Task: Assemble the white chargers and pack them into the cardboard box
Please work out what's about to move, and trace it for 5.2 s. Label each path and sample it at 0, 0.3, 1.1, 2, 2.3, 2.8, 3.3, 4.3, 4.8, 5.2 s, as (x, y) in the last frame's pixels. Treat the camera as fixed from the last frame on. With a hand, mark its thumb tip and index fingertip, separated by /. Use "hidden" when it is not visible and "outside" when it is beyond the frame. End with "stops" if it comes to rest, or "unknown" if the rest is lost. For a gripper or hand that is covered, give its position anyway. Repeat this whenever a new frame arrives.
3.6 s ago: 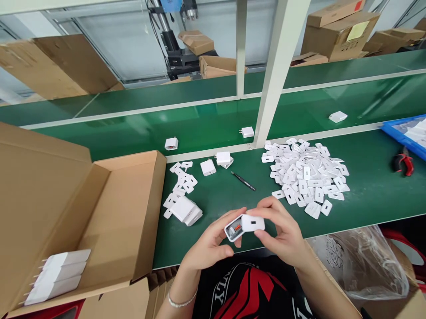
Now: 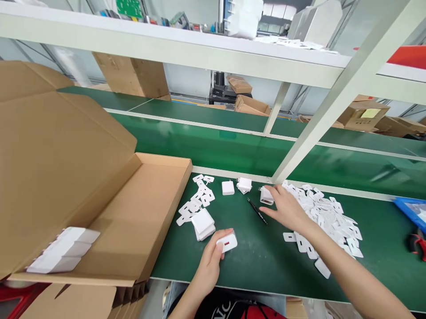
white charger: (227, 242) (231, 255) (203, 219) stops
white charger: (267, 192) (269, 193) (269, 193) (272, 207) (256, 237) (248, 244) (242, 249) (247, 255) stops
black tweezers: (258, 211) (258, 211) (258, 211) (258, 211) (258, 211) (258, 211) (252, 209) (301, 271) (300, 269) (302, 258)
white slotted charger cover: (228, 244) (231, 258) hidden hidden hidden hidden hidden hidden hidden hidden
white slotted charger cover: (290, 237) (290, 237) (290, 237) (286, 242) (276, 240) (275, 245) (277, 244) (283, 242) stops
left hand: (221, 239)/(231, 232) (224, 251)/(237, 244) (201, 228)/(202, 211) (274, 216)/(276, 200) (254, 244)/(268, 224) (243, 250)/(260, 231) (237, 254)/(252, 233) (244, 253)/(255, 234) stops
right hand: (263, 206)/(262, 191) (237, 249)/(230, 239) (282, 237)/(280, 227) (289, 245)/(283, 236) (280, 242)/(273, 240) (276, 243)/(270, 236) (256, 219)/(248, 218) (284, 268)/(272, 264) (287, 266)/(273, 263) (289, 256)/(276, 251)

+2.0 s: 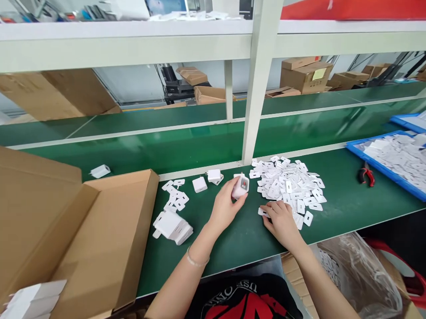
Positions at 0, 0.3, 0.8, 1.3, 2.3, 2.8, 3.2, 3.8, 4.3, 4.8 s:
white charger: (240, 186) (224, 219) (219, 227) (215, 234) (217, 238) (217, 237) (219, 238) stops
black tweezers: (233, 195) (233, 195) (233, 195) (226, 194) (254, 235) (253, 233) (255, 223) (257, 227) (256, 227) (254, 225)
white slotted charger cover: (263, 212) (253, 213) (254, 218) (252, 217) (249, 214) stops
left hand: (243, 193)/(241, 178) (223, 225)/(230, 203) (216, 234)/(224, 212) (211, 240)/(217, 217) (215, 237)/(218, 217) (215, 238)/(219, 218) (216, 240)/(221, 219) (218, 241)/(223, 220) stops
right hand: (265, 213)/(260, 208) (256, 213)/(250, 214) (253, 215)/(247, 212) (231, 201)/(225, 203) (242, 237)/(229, 238) (243, 235)/(229, 237) (245, 225)/(232, 225) (241, 227)/(230, 230) stops

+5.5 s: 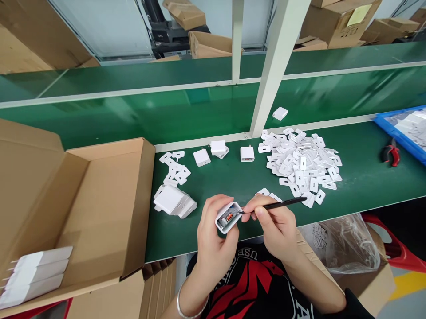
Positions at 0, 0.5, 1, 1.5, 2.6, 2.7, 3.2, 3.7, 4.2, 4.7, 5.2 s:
white charger: (228, 217) (229, 216) (227, 217) (227, 216) (225, 214) (222, 213) (218, 210) (223, 215) (224, 221) (222, 223) (226, 220)
black tweezers: (273, 206) (273, 209) (270, 204) (267, 201) (267, 197) (272, 191) (236, 181) stops
white slotted charger cover: (262, 192) (262, 192) (262, 192) (262, 192) (262, 192) (262, 192) (262, 192) (253, 191) (222, 221) (220, 227) (226, 228)
left hand: (227, 222)/(234, 202) (227, 220)/(233, 201) (225, 221)/(231, 201) (225, 220)/(231, 202) (225, 217)/(230, 201) (223, 216)/(228, 202) (218, 213)/(219, 204) (206, 212)/(224, 210) (216, 216)/(224, 211) (216, 222)/(226, 207) (224, 224)/(235, 211)
right hand: (256, 206)/(242, 211) (255, 208)/(241, 213) (255, 205)/(241, 211) (253, 202)/(240, 211) (259, 196)/(246, 201) (259, 189)/(247, 189) (262, 182)/(255, 174) (254, 196)/(255, 192) (225, 226)/(216, 216) (227, 210)/(219, 210) (227, 221)/(223, 209)

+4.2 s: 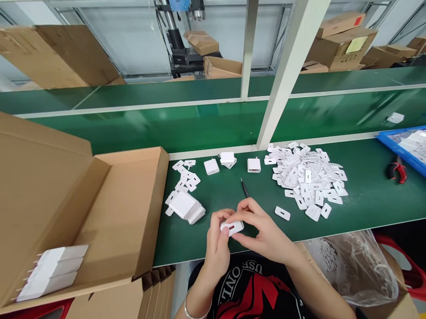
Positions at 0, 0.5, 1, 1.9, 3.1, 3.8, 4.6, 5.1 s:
white charger: (232, 229) (231, 230) (235, 227) (178, 200) (180, 202) (173, 195) (176, 200) (183, 202)
left hand: (225, 223)/(231, 219) (225, 229)/(235, 215) (232, 231)/(243, 219) (181, 208)/(178, 200) (187, 214)/(180, 199) (194, 219)/(180, 202) (201, 213)/(179, 197) (200, 212)/(182, 198)
right hand: (233, 233)/(225, 223) (235, 218)/(227, 218) (236, 228)/(231, 217) (203, 213)/(190, 184) (192, 208)/(173, 190) (141, 201)/(162, 183) (150, 194)/(167, 181) (184, 220)/(170, 190)

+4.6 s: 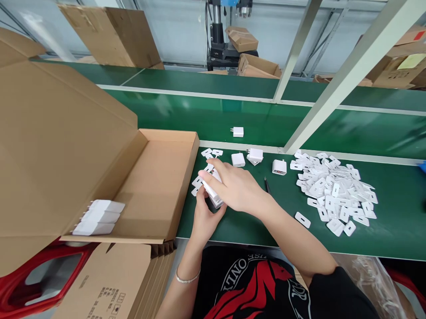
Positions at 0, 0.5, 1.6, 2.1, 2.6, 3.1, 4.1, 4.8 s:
white charger: (215, 195) (217, 196) (220, 192) (225, 206) (233, 214) (230, 209) (140, 178) (134, 182)
white charger: (213, 191) (215, 193) (223, 190) (231, 209) (241, 217) (238, 213) (144, 175) (137, 176)
white charger: (210, 184) (212, 188) (227, 187) (238, 210) (250, 221) (247, 216) (148, 169) (142, 170)
white charger: (238, 159) (238, 159) (238, 159) (238, 159) (238, 159) (238, 159) (238, 159) (217, 145)
left hand: (225, 202)/(209, 182) (225, 201)/(210, 184) (220, 205)/(212, 192) (225, 218)/(217, 202) (230, 222)/(229, 202) (224, 215)/(233, 201) (142, 180)/(131, 164) (148, 179)/(149, 172)
right hand: (200, 172)/(207, 165) (216, 203)/(207, 174) (230, 199)/(228, 171) (232, 223)/(238, 193) (247, 230)/(244, 207) (237, 222)/(237, 206) (147, 178)/(145, 162) (219, 158)/(224, 155)

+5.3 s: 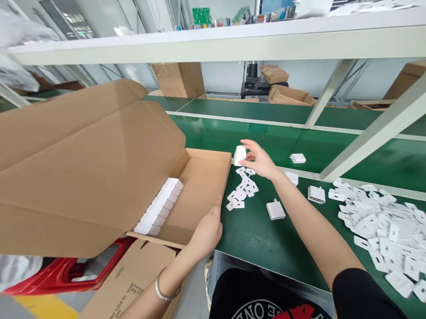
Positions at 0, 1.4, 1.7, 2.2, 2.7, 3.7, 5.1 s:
white charger: (276, 210) (277, 215) (278, 214) (261, 196) (275, 209) (291, 227) hidden
white charger: (240, 155) (277, 212) (278, 212) (261, 193) (277, 205) (292, 226) hidden
left hand: (216, 221)/(223, 195) (271, 222)/(274, 205) (275, 218)/(274, 205) (263, 201)/(257, 190) (273, 200)/(273, 203) (280, 222)/(282, 215) (269, 180)/(269, 164)
right hand: (238, 164)/(237, 147) (280, 222)/(271, 203) (280, 218)/(274, 204) (298, 209)/(290, 194) (338, 226)/(329, 208) (303, 237)/(291, 207) (341, 245)/(332, 239)

